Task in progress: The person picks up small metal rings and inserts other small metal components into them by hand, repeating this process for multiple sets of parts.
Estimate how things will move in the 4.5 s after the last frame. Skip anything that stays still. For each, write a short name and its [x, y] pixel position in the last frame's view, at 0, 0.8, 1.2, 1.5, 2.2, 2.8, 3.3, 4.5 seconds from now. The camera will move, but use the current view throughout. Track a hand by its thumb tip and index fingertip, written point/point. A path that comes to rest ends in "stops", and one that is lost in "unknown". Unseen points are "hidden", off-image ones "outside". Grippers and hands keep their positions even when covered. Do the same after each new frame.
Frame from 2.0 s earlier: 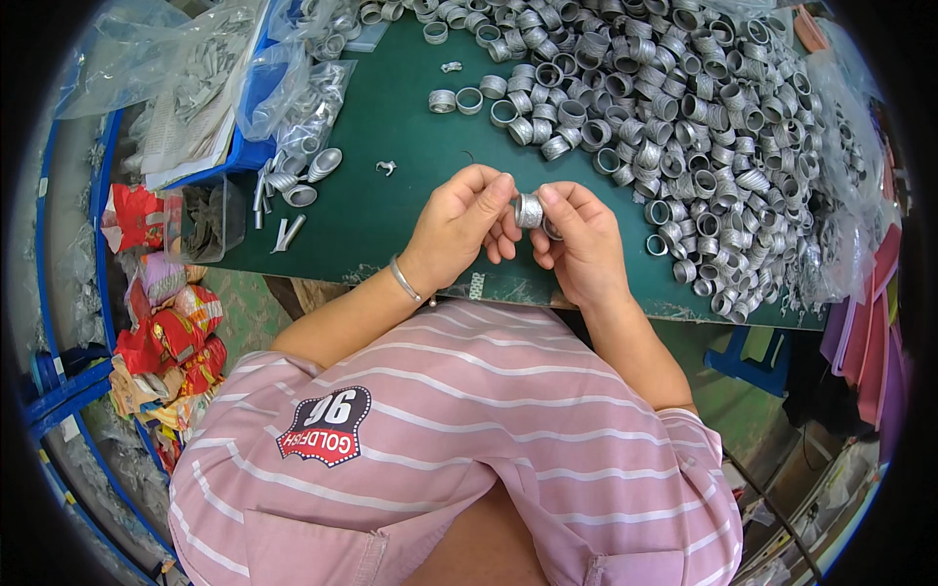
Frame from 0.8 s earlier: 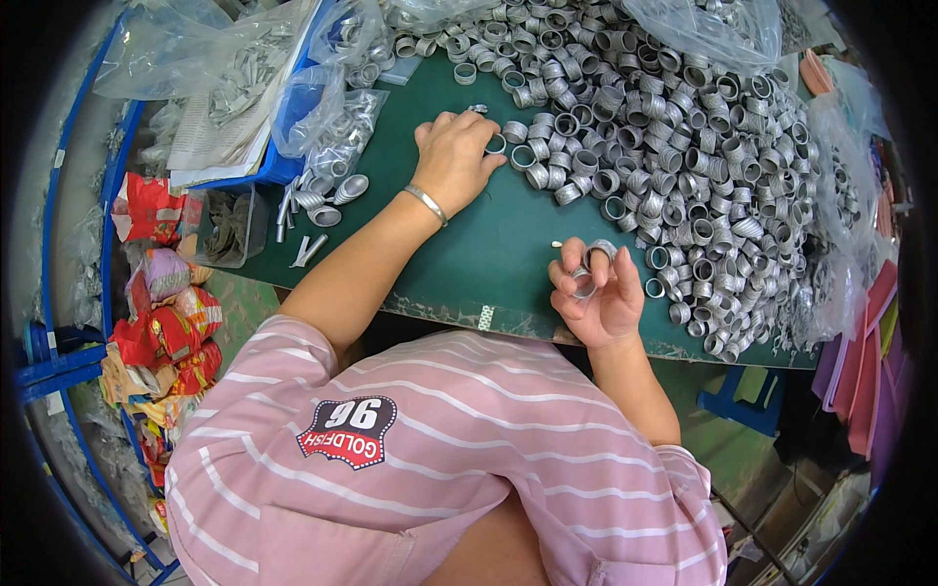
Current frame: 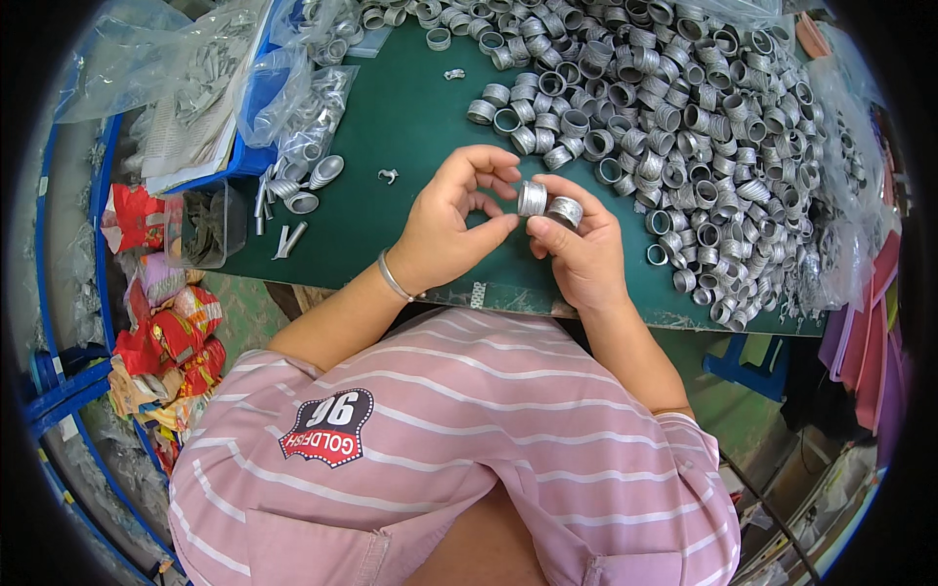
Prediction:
silver metal ring: hidden [564, 266] [574, 273] [556, 258] [574, 268] [573, 277] [571, 284] [562, 280]
silver metal ring: [564, 212] [560, 228] [578, 253] [565, 224] [573, 233] [581, 241] [564, 263] hidden
silver metal ring: [532, 198] [532, 221] hidden hidden hidden [580, 224] hidden hidden
silver metal ring: [481, 111] [481, 111] [482, 117] [512, 174] [445, 64] stops
silver metal ring: [506, 122] [506, 122] [506, 122] [506, 122] [508, 124] [541, 212] [546, 235] [568, 231]
silver metal ring: hidden hidden hidden hidden hidden [507, 122] [507, 122] [542, 210]
left hand: [512, 215]/[510, 159] [495, 204]/[504, 157] [480, 131]/[469, 109] [499, 187]/[492, 162] [508, 152]/[493, 135] [519, 228]/[524, 177] [513, 220]/[531, 188] [518, 203]/[517, 167]
right hand: [533, 220]/[532, 184] [571, 218]/[538, 197] [594, 216]/[577, 226] [536, 214]/[536, 196] [561, 216]/[555, 208] [543, 234]/[554, 192] [575, 224]/[541, 211] [536, 236]/[541, 199]

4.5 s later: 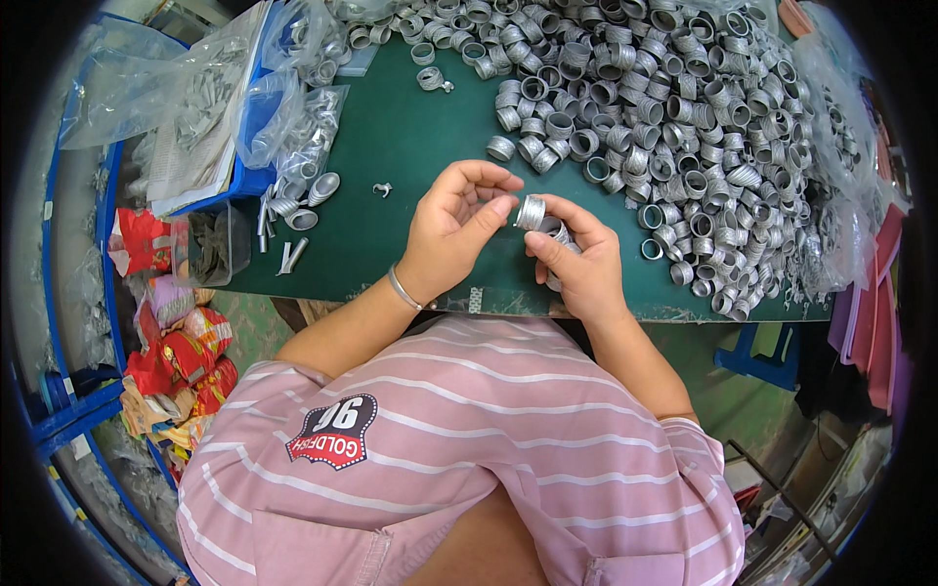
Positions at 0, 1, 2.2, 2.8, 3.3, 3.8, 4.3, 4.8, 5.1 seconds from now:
silver metal ring: [501, 148] [501, 148] [510, 167] [531, 197] [542, 211] [574, 226] [585, 251] [575, 245] [585, 239]
silver metal ring: hidden hidden hidden [528, 146] [528, 146] [528, 146] [525, 146] [550, 205] [549, 210]
left hand: [507, 208]/[504, 173] [523, 236]/[515, 188] [513, 188]/[506, 165] [535, 229]/[502, 144] [523, 219]/[512, 173] [502, 180]/[502, 142] [520, 165]/[522, 132] [534, 223]/[534, 160] [520, 207]/[518, 171]
right hand: [527, 239]/[530, 202] [541, 238]/[544, 200] [861, 112]/[860, 112] [563, 196]/[537, 185] [550, 233]/[553, 192] [601, 224]/[585, 197] [585, 216]/[571, 214] [564, 209]/[549, 193] [552, 237]/[554, 193]

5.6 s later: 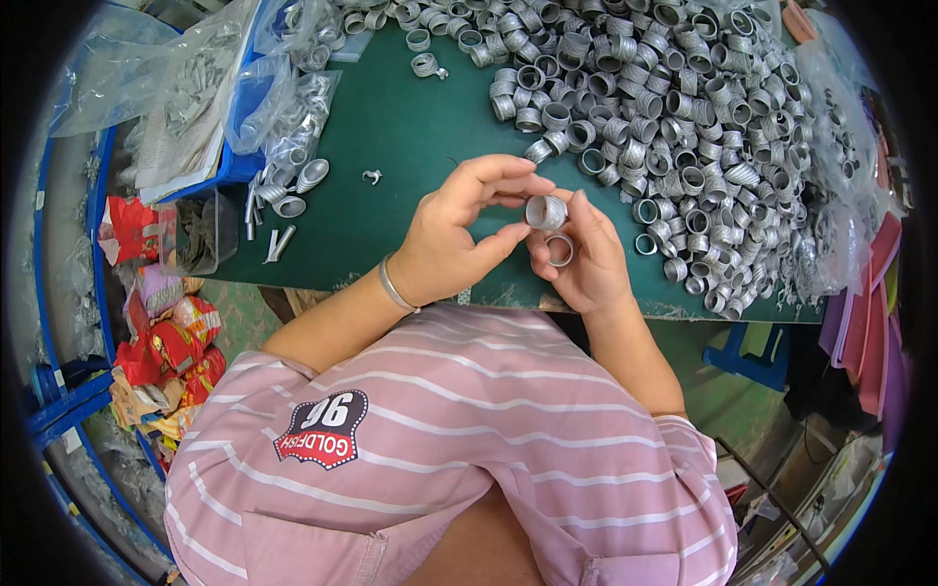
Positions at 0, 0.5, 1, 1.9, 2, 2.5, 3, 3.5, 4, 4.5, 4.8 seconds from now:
silver metal ring: [558, 251] [589, 252] [568, 250] [572, 254] [569, 259] [600, 278] [592, 248] [576, 256] [589, 255] [595, 246] [555, 268]
silver metal ring: [545, 212] [606, 239] hidden hidden hidden [602, 259] hidden hidden hidden hidden hidden
silver metal ring: [538, 151] [542, 152] [545, 198] [549, 215] [551, 218] [584, 233] [585, 223] [585, 215] [602, 217] [586, 231] [547, 254]
silver metal ring: hidden hidden [554, 141] [554, 141] [554, 141] [558, 145] [555, 166] [559, 205] [553, 218] [556, 219] [408, 259]
left hand: [522, 224]/[521, 162] [535, 166]/[529, 147] [541, 221]/[533, 168] [538, 242]/[525, 163] [539, 242]/[528, 164] [556, 168]/[560, 133] [549, 185]/[538, 143] [541, 223]/[543, 178] [543, 242]/[543, 176] [538, 242]/[543, 186] [399, 251]/[412, 241]
right hand: [576, 196]/[538, 192] [614, 210]/[596, 211] [558, 204]/[544, 189] [575, 210]/[550, 195] [573, 213]/[548, 197] [615, 242]/[588, 206] [589, 194]/[577, 181] [567, 208]/[556, 193] [588, 204]/[578, 194] [549, 245]/[559, 204] [509, 264]/[519, 230]

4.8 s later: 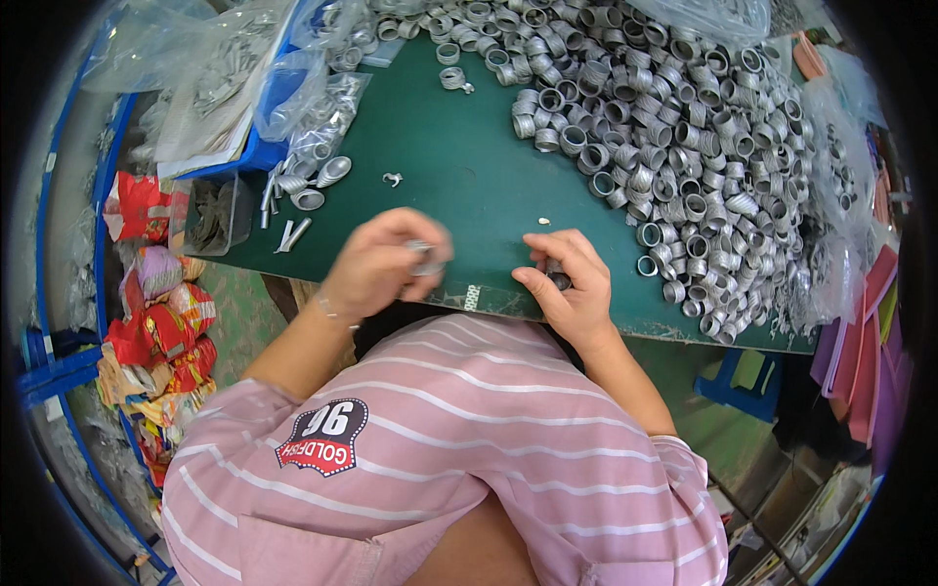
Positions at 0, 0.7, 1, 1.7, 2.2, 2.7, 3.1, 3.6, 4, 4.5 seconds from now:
bunch of silver metal rings: hidden hidden [540, 101] [578, 97] [548, 151] [552, 159] [544, 158] [534, 146] [549, 160] [543, 155]
left hand: [414, 251]/[426, 242] [290, 303]/[290, 301] [337, 329]/[342, 329] [589, 142]/[609, 87] [523, 190]/[544, 135] [533, 246]/[559, 172] [528, 212]/[532, 164] [547, 242]/[563, 151] [547, 235]/[553, 154] [553, 231]/[563, 157]
right hand: [517, 273]/[529, 241] [533, 259]/[535, 253] [533, 260]/[535, 255] [530, 264]/[531, 255] [625, 228]/[638, 200] [540, 236]/[543, 191] [638, 194]/[643, 170] [556, 205]/[553, 192] [815, 159]/[804, 161] [850, 159]/[859, 154]

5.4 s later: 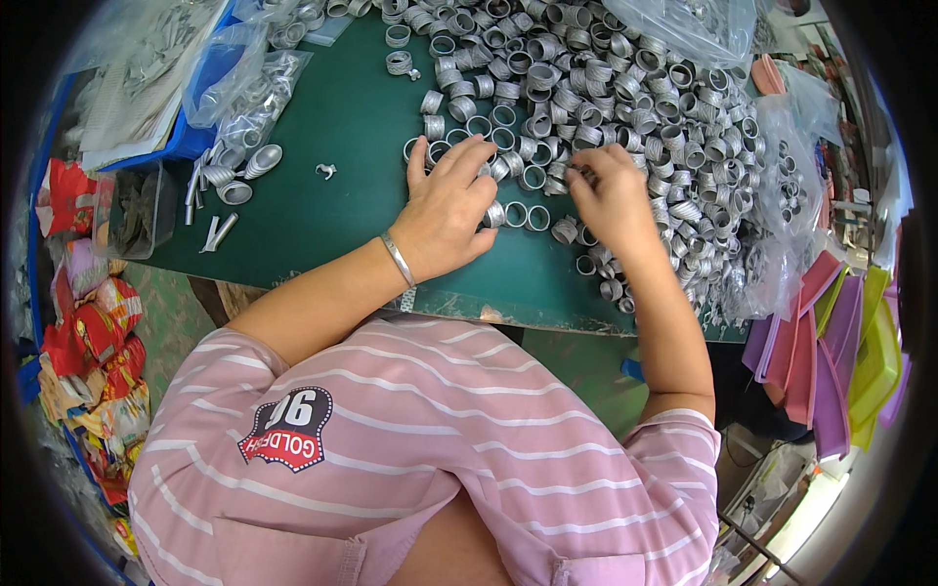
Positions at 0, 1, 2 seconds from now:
bunch of silver metal rings: [484, 152] [467, 138] [456, 150]
silver metal ring: [494, 214] [475, 188] [294, 240]
left hand: [486, 226]/[485, 201] [464, 197]/[467, 174] [278, 220]/[298, 213]
right hand: [583, 172]/[584, 165] [520, 182]/[532, 167] [568, 162]/[592, 132]

